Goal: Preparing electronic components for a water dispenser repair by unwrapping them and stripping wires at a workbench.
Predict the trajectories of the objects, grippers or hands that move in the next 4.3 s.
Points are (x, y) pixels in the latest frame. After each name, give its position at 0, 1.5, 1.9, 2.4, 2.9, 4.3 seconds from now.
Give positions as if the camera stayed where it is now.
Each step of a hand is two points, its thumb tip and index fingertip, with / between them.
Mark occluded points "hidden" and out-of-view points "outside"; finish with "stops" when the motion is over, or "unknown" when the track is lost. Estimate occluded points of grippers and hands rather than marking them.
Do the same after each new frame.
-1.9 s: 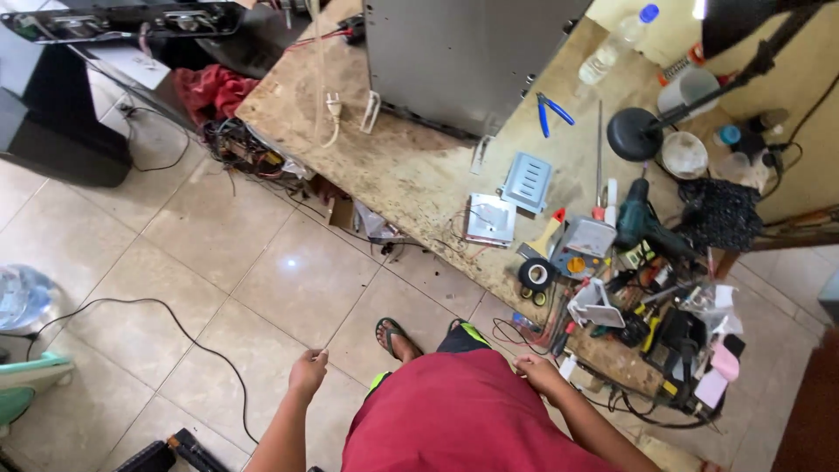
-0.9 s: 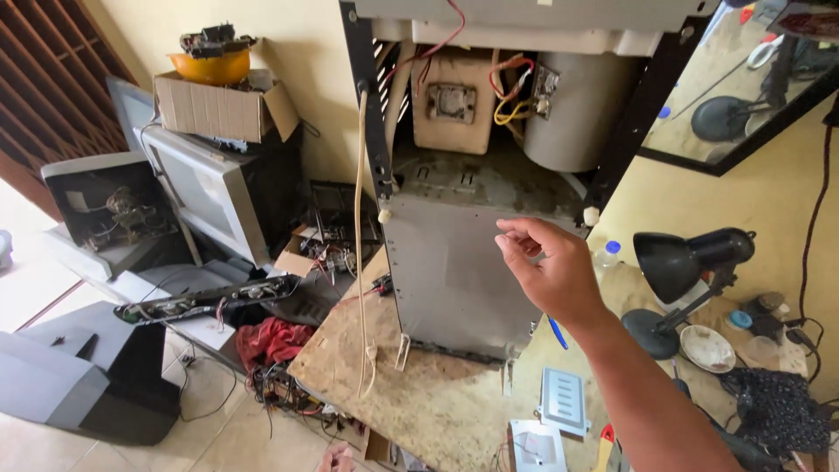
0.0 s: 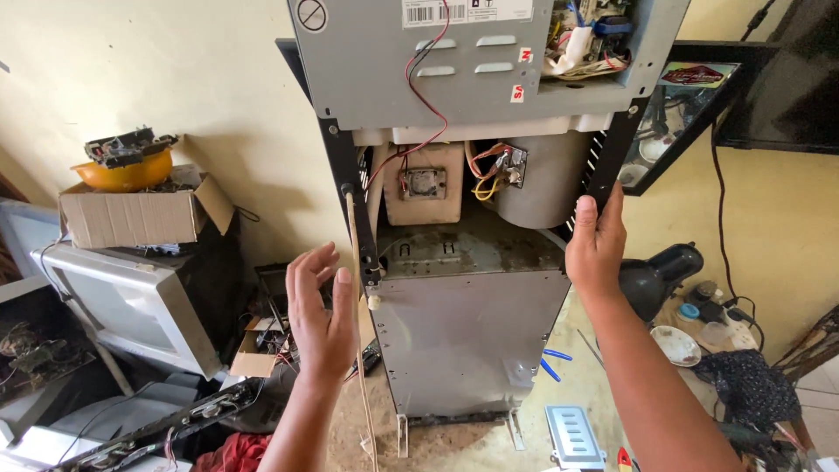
red and black dispenser wires: (426, 105) (429, 134) (438, 134) (451, 146) (464, 139) (437, 138)
left hand: (340, 272)/(331, 247) (387, 175)/(406, 179) (418, 186)/(418, 174) (413, 184)/(416, 179) (413, 261)/(425, 246) (403, 189)/(393, 182)
right hand: (589, 202)/(608, 172) (523, 192)/(520, 179) (444, 205)/(437, 185) (412, 174)/(415, 163) (429, 167)/(429, 152) (430, 164)/(420, 159)

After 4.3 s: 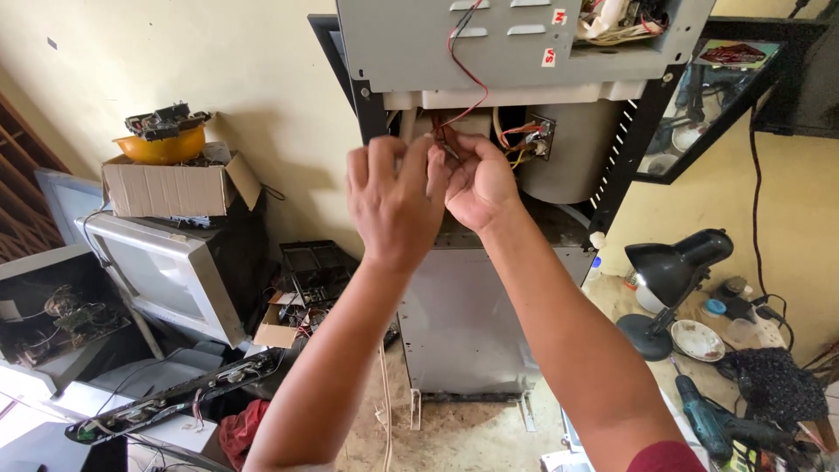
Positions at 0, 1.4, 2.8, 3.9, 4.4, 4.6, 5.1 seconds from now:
square metal mounting plate: (566, 463) (566, 463) outside outside stops
red and black dispenser wires: (469, 105) (417, 111) hidden hidden hidden hidden hidden
left hand: (435, 150)/(425, 144) (418, 149)/(414, 148) outside outside outside outside outside
right hand: (459, 136)/(450, 131) (425, 148)/(425, 144) outside outside outside outside (667, 462)/(695, 432)

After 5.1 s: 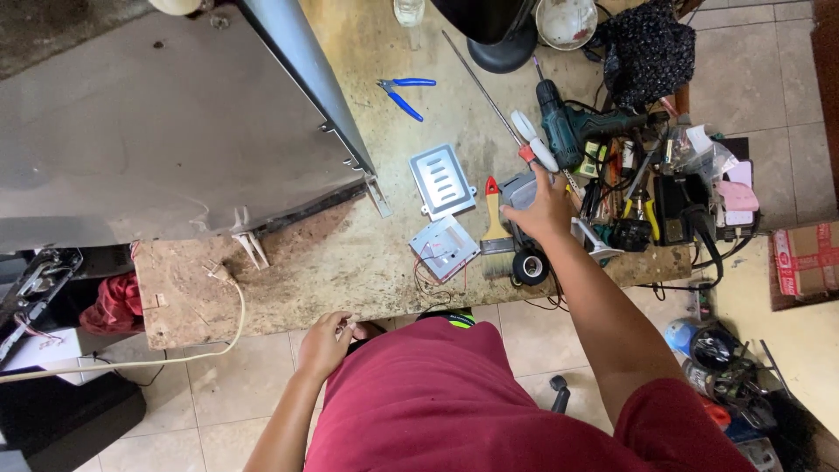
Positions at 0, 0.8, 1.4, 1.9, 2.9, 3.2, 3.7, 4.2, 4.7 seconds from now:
black plastic-wrapped component: (631, 235) (631, 235) (631, 235) (633, 231) (344, 257) (333, 292) (328, 286) (338, 281) (356, 292)
gray analog multimeter: (524, 199) (499, 192) stops
left hand: (351, 329)/(351, 316) (342, 333)/(339, 326) (340, 331)/(338, 326) (346, 329)/(343, 322) (348, 280)/(324, 240) (342, 314)/(327, 278) (328, 303)/(330, 280) (327, 286)/(333, 275) (341, 290)/(349, 274)
right hand: (505, 212)/(536, 166) (571, 180)/(576, 173) (641, 211)/(632, 201) (625, 235)/(655, 228) (367, 268)/(357, 230) (352, 292)/(343, 281) (339, 295)/(329, 291) (336, 286)/(347, 284) (404, 328)/(409, 311)

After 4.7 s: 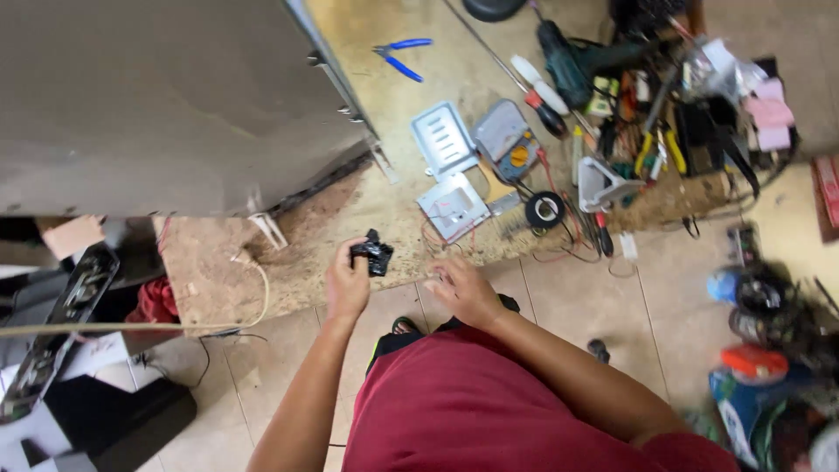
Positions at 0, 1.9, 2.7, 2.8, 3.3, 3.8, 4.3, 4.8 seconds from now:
black plastic-wrapped component: (374, 254) (360, 241) (375, 246) (377, 248) (375, 246) (374, 253) (380, 253) (376, 245)
square metal mounting plate: (454, 207) (454, 207) (454, 207) (454, 207) (454, 207) (454, 207) (454, 207) (441, 220)
left hand: (358, 253)/(365, 237) (361, 247)/(355, 235) (374, 243)/(360, 233) (373, 244)/(361, 235) (374, 243)/(357, 230) (373, 250)/(361, 237) (382, 253)/(367, 241) (377, 248)/(363, 235)

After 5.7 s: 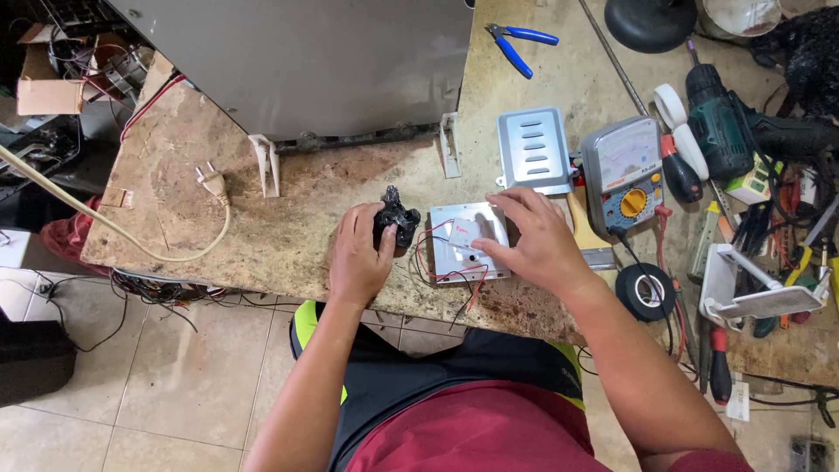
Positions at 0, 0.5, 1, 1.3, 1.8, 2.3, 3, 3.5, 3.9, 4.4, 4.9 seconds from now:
black plastic-wrapped component: (396, 220) (397, 206) (397, 206) (397, 206) (397, 206) (397, 206) (386, 225) (400, 214) (395, 189) (397, 201) (402, 203)
square metal mounting plate: (468, 241) (473, 242) (474, 241) (473, 240) (475, 240) (471, 230) (489, 232) stops
white Peltier module with red and black wires: (463, 235) (463, 235) (463, 235) (462, 236) (430, 223) (306, 202) (344, 214) stops
left hand: (391, 228)/(384, 206) (449, 242)/(444, 224) (444, 248)/(435, 237) (437, 240)/(428, 242) (397, 228)/(399, 237) (287, 229)/(286, 226) (393, 248)/(382, 210) (389, 239)/(397, 224) (392, 190)/(387, 177) (387, 203)/(385, 194) (407, 214)/(393, 196)
right hand: (481, 240)/(488, 203) (488, 280)/(501, 198) (492, 277)/(503, 204) (493, 274)/(503, 202) (492, 282)/(502, 201) (502, 255)/(507, 200) (402, 228)/(400, 219) (410, 252)/(402, 243) (302, 364)/(301, 307) (618, 257)/(614, 229) (629, 311)/(640, 289)

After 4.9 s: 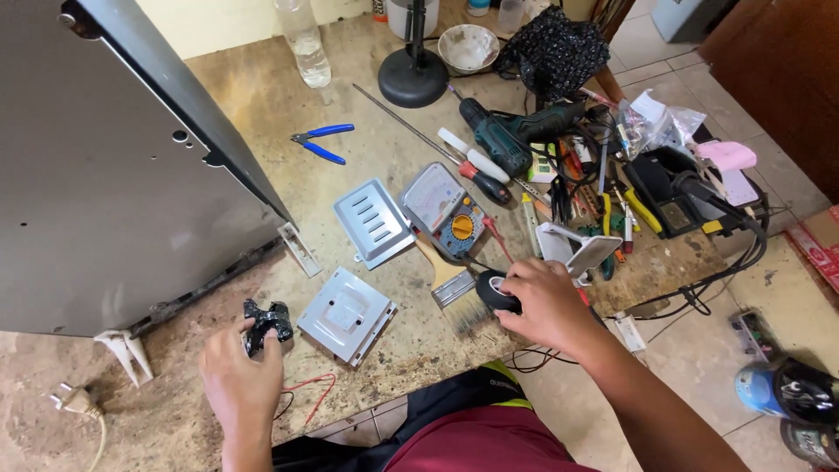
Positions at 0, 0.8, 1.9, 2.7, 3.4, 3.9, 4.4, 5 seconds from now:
black electrical tape roll: (498, 291) hidden (581, 177) stops
gray analog multimeter: (444, 210) (444, 210) (471, 220) (488, 206) (488, 206) (491, 221) (479, 207) (479, 207)
paintbrush with red-tipped handle: (450, 282) (450, 282) (416, 202) (398, 206) stops
vented metal cover: (374, 223) (374, 223) (374, 223) (338, 188) (339, 209) stops
black and yellow scissors: (502, 307) (502, 307) (502, 307) (502, 307) (502, 307) (502, 307) (510, 316) (491, 324)
left hand: (271, 333)/(254, 322) (291, 338)/(269, 323) (425, 224)/(427, 221) (382, 212)/(379, 200) (390, 311)/(383, 288) (465, 194)/(446, 197) (422, 249)/(416, 224) (259, 326)/(260, 320)
right hand: (498, 312)/(500, 288) (497, 157)/(505, 113) (449, 231)/(458, 173) (422, 236)/(416, 232) (425, 369)/(418, 355) (531, 336)/(521, 320) (527, 334)/(521, 311) (507, 342)/(500, 314)

